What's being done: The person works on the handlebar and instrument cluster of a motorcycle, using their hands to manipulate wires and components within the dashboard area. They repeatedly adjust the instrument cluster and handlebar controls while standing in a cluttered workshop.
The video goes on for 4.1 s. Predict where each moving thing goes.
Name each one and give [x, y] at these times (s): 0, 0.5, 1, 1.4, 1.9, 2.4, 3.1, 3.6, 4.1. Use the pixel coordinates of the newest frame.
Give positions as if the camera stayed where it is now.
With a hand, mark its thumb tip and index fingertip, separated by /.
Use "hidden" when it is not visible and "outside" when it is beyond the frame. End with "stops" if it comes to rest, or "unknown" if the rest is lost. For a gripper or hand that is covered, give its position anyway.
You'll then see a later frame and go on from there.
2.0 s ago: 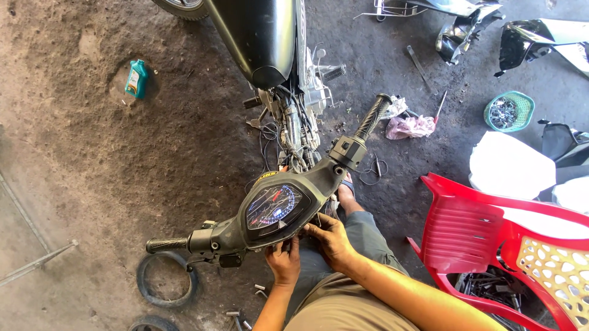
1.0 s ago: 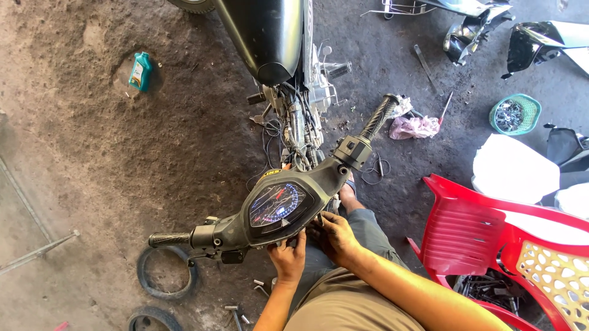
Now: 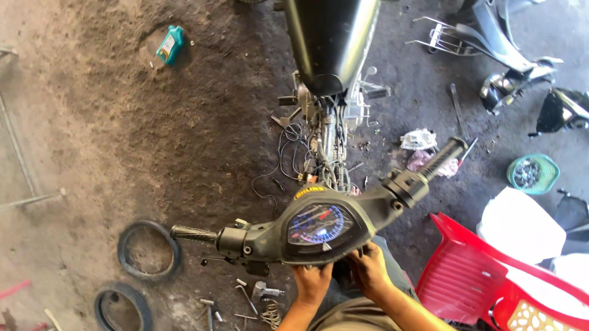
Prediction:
left hand: [333, 257]/[324, 245] [325, 257]/[320, 246] [333, 255]/[325, 242] [343, 254]/[337, 245] [341, 253]/[339, 247] [343, 256]/[340, 248] [346, 255]/[343, 251] [343, 258]/[340, 256] [341, 261]/[341, 256]
right hand: [349, 250]/[347, 247] [357, 250]/[354, 241] [354, 246]/[344, 241] [361, 245]/[352, 242] [353, 245]/[344, 244] [353, 250]/[348, 249] [352, 242]/[344, 245] [355, 245]/[347, 248] [356, 247]/[351, 246]

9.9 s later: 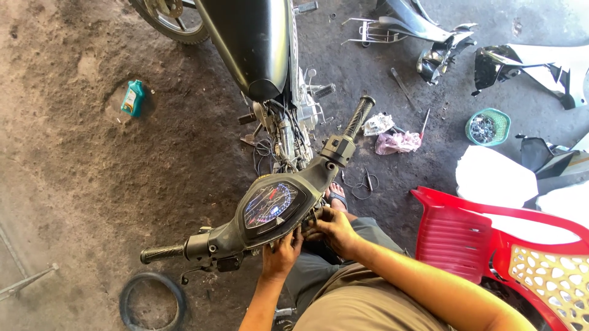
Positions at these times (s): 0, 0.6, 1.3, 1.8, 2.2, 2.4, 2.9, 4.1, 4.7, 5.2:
left hand: [298, 228]/[293, 218] [298, 235]/[294, 227] [296, 232]/[294, 228] [300, 236]/[299, 227] [299, 236]/[293, 228] [299, 237]/[292, 230] [298, 236]/[293, 234] [299, 235]/[293, 232] [304, 232]/[297, 236] [304, 238]/[298, 232]
right hand: [313, 223]/[311, 216] [314, 224]/[312, 221] [315, 225]/[313, 220] [309, 235]/[308, 225] [309, 243]/[306, 228] [314, 247]/[309, 231] [323, 246]/[312, 221] [323, 240]/[311, 221] [359, 203]/[359, 198] [403, 218]/[406, 213]

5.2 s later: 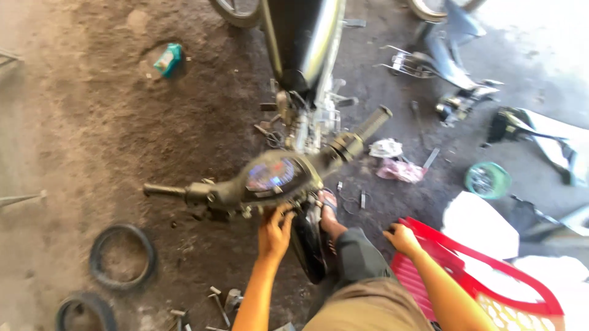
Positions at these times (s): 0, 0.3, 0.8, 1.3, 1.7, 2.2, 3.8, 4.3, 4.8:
motorcycle handlebar with instrument cluster: [272, 177] [275, 180] [269, 180] [271, 192] [263, 131] [250, 123] [249, 128] [268, 163] [273, 174]
left hand: [292, 214]/[289, 207] [294, 221]/[291, 214] [284, 247]/[280, 242] [375, 130]/[368, 133] [354, 83]/[354, 87] [348, 82]/[347, 84] [343, 78]/[343, 83] [355, 83]/[355, 90] [333, 208]/[336, 212]
right hand: [384, 233]/[388, 230] [407, 246]/[410, 242] [429, 176]/[429, 171] outside [342, 61]/[345, 65] [347, 76]/[348, 74] [342, 76]/[338, 74] [347, 83]/[347, 80] unknown

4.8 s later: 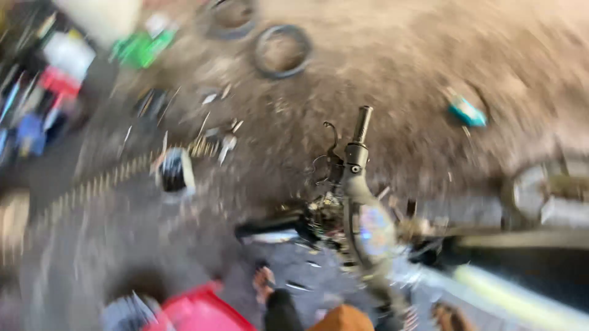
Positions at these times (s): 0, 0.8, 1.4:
left hand: [328, 287]/[323, 288] [298, 232]/[300, 226] [331, 233]/[333, 225]

